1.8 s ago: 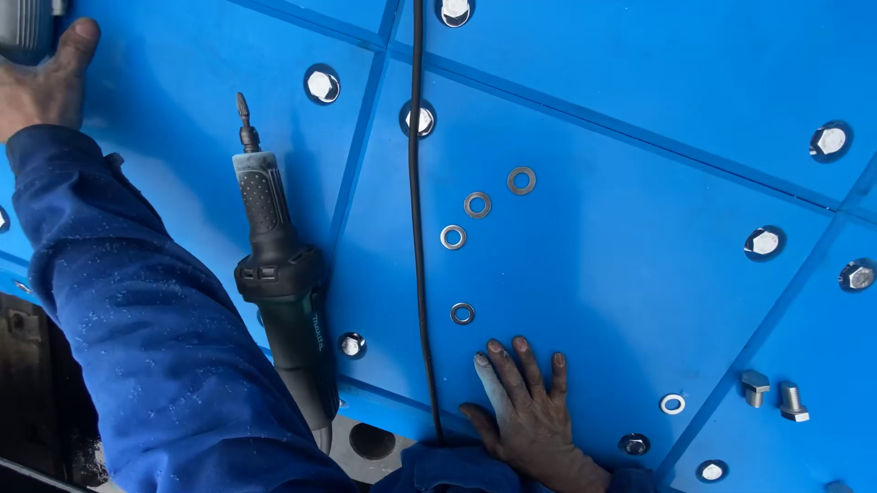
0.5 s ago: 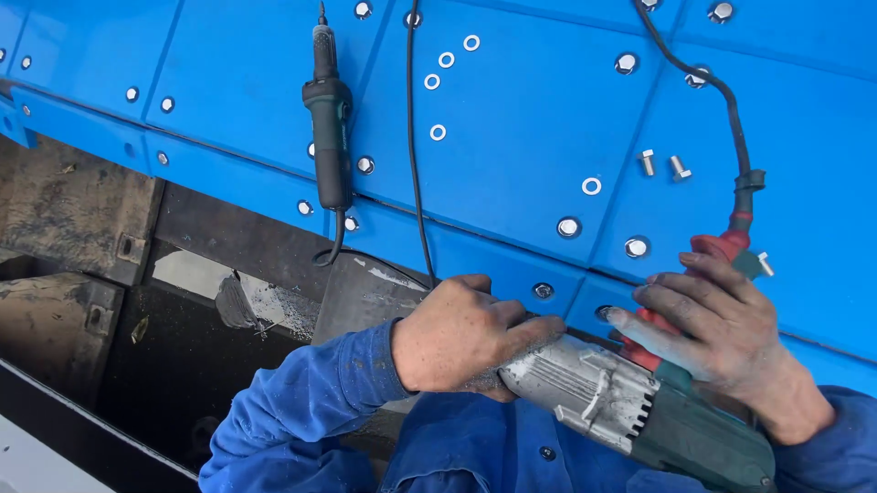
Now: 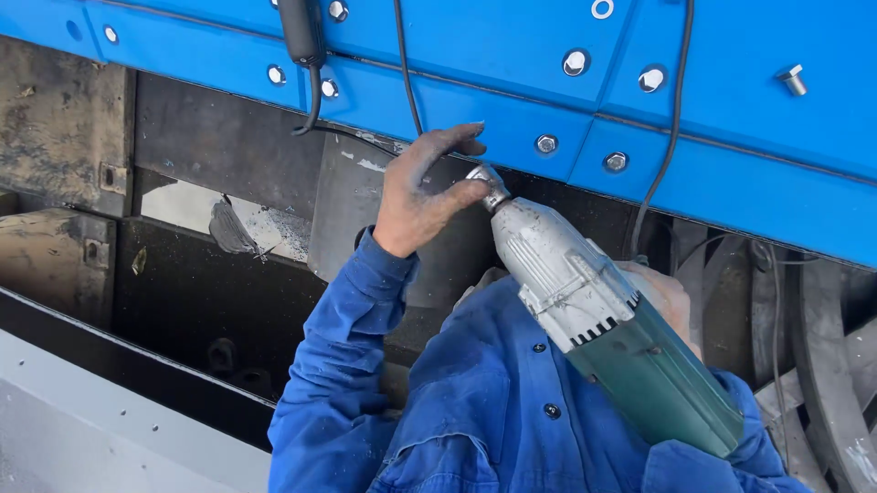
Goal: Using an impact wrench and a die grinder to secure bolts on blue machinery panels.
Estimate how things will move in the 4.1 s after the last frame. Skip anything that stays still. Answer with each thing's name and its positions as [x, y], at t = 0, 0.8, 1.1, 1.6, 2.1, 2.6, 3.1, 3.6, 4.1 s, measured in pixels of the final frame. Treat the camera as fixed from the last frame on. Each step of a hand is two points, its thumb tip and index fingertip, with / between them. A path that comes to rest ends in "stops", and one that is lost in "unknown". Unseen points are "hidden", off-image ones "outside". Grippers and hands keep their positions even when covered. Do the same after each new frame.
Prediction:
green and silver impact wrench: [610, 326] [624, 266] [609, 252] [572, 237] [538, 214] [546, 205] [553, 213] [551, 214] [564, 209]
left hand: [490, 207]/[479, 132] [558, 192]/[547, 107] [566, 194]/[549, 109] [543, 170]/[548, 112] [530, 152]/[545, 110] [526, 143]/[546, 104] [528, 152]/[543, 106] [527, 146]/[544, 109] [528, 145]/[545, 108]
right hand: [582, 310]/[582, 277] [630, 284]/[634, 260] [619, 267]/[624, 249] [594, 255]/[600, 235] [562, 232]/[574, 209] [556, 224]/[571, 215] [543, 257]/[554, 233] [522, 243]/[526, 213] [507, 225]/[541, 211]

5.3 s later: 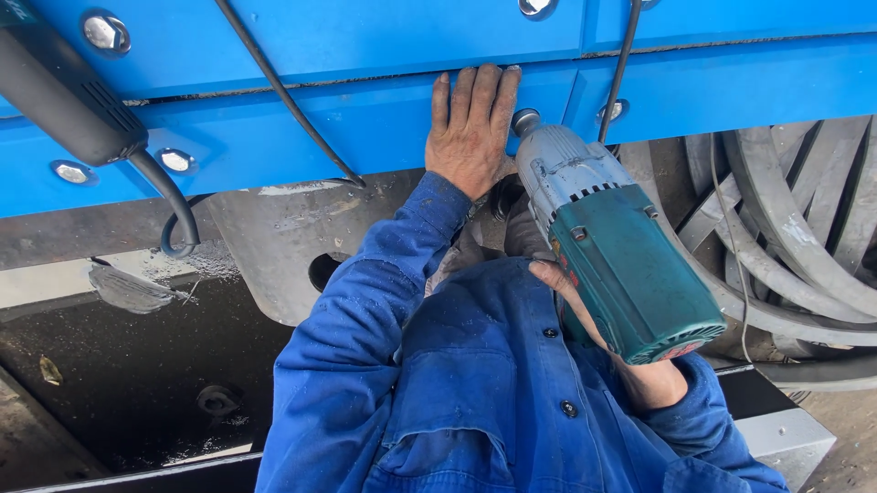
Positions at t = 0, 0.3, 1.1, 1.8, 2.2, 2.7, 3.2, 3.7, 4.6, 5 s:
green and silver impact wrench: [606, 226] [618, 225] [610, 224] [618, 228] [607, 228] [607, 228] [559, 245] [559, 235] [577, 240] [572, 240]
right hand: [534, 271]/[564, 233] [547, 264]/[578, 229] [543, 275]/[582, 221] [543, 266]/[576, 243] [536, 275]/[571, 231] [537, 267]/[563, 246] [565, 262]/[585, 212] [584, 246]/[593, 176] [599, 273]/[617, 205] [612, 279]/[608, 195]

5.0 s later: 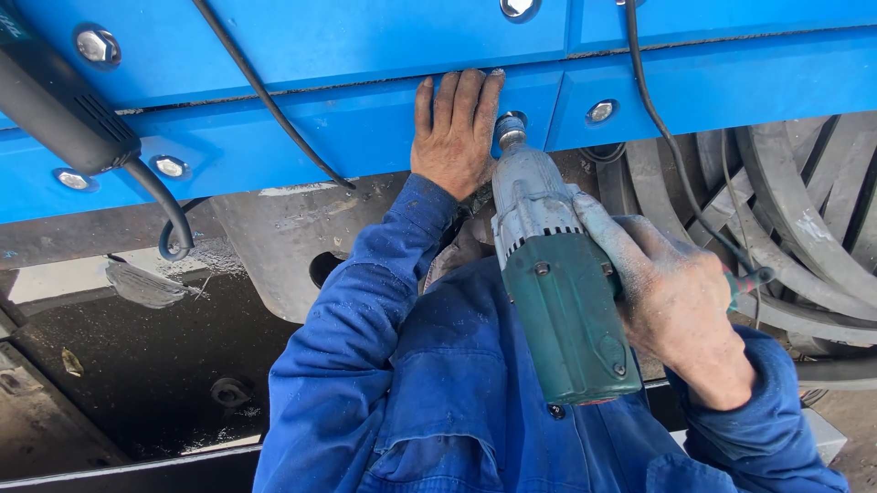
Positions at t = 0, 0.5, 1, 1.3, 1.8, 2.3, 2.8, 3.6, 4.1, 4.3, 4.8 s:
green and silver impact wrench: [552, 246] [578, 244] [567, 235] [565, 231] [565, 226] [567, 219] [566, 225] [566, 221] [564, 222] [549, 232] [701, 278]
left hand: [482, 119]/[498, 72] [504, 146]/[500, 78] [495, 131]/[513, 92] [485, 120]/[505, 77] [489, 118]/[504, 73] [497, 119]/[509, 73] [496, 120]/[508, 73] [498, 121]/[506, 76] [498, 122]/[504, 72] [507, 126]/[502, 71] [553, 167]/[541, 69]
right hand: [594, 285]/[586, 202] [647, 272]/[581, 194] [597, 264]/[589, 183] [587, 257]/[600, 181] [588, 249]/[591, 175] [578, 253]/[594, 170] [573, 244]/[590, 175] [589, 225]/[602, 156] [581, 240]/[592, 169] [580, 263]/[585, 183] [710, 308]/[741, 249]

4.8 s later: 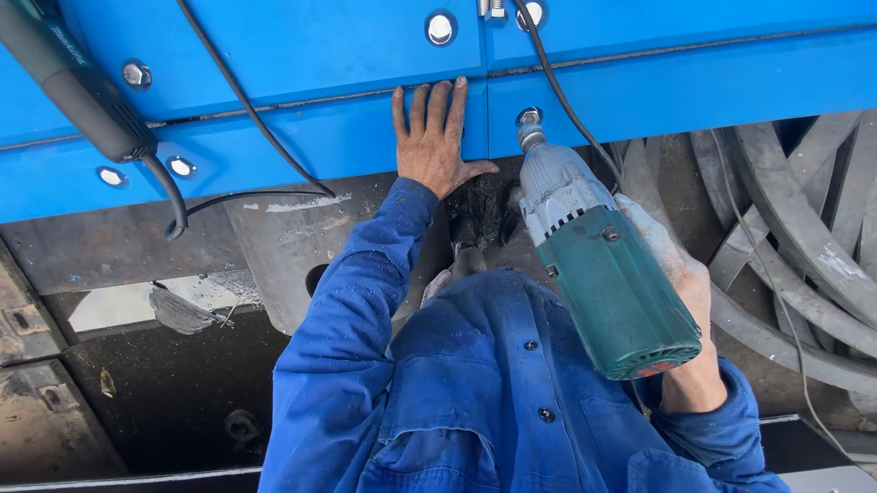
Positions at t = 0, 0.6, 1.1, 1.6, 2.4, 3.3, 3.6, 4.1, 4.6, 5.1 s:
green and silver impact wrench: [592, 240] [590, 211] [590, 204] [569, 201] [574, 190] [575, 189] [582, 191] [572, 189] [578, 186] [570, 194]
left hand: [497, 172]/[462, 83] [503, 165]/[483, 86] [499, 170]/[484, 87] [501, 166]/[485, 83] [496, 168]/[485, 81] [490, 155]/[485, 76] [484, 147]/[486, 75] [488, 152]/[483, 77] [492, 152]/[481, 84] [483, 151]/[481, 78]
right hand: [603, 267]/[621, 209] [604, 239]/[621, 182] [598, 229]/[616, 170] [602, 214]/[592, 154] [589, 205]/[596, 144] [596, 195]/[596, 140] [600, 192]/[603, 138] [595, 188]/[599, 125] [586, 200]/[602, 119] [600, 215]/[598, 136]

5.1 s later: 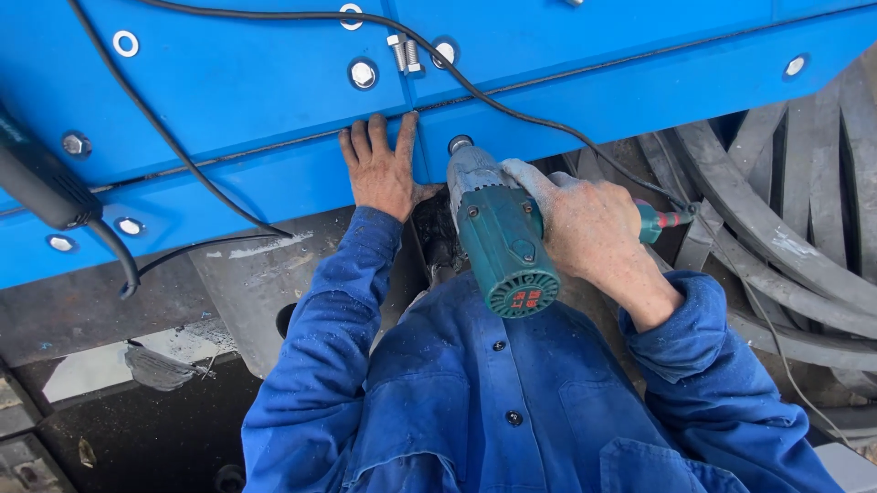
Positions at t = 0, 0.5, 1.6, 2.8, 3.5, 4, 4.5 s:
green and silver impact wrench: [495, 216] [626, 213] outside outside outside outside outside
left hand: [426, 180]/[411, 114] [441, 196]/[419, 116] [438, 115]/[380, 129] [425, 121]/[372, 130] [432, 121]/[372, 131] [429, 121]/[373, 133] [440, 109]/[385, 121]
right hand: [525, 234]/[512, 161] [659, 235]/[637, 178] outside outside outside outside outside

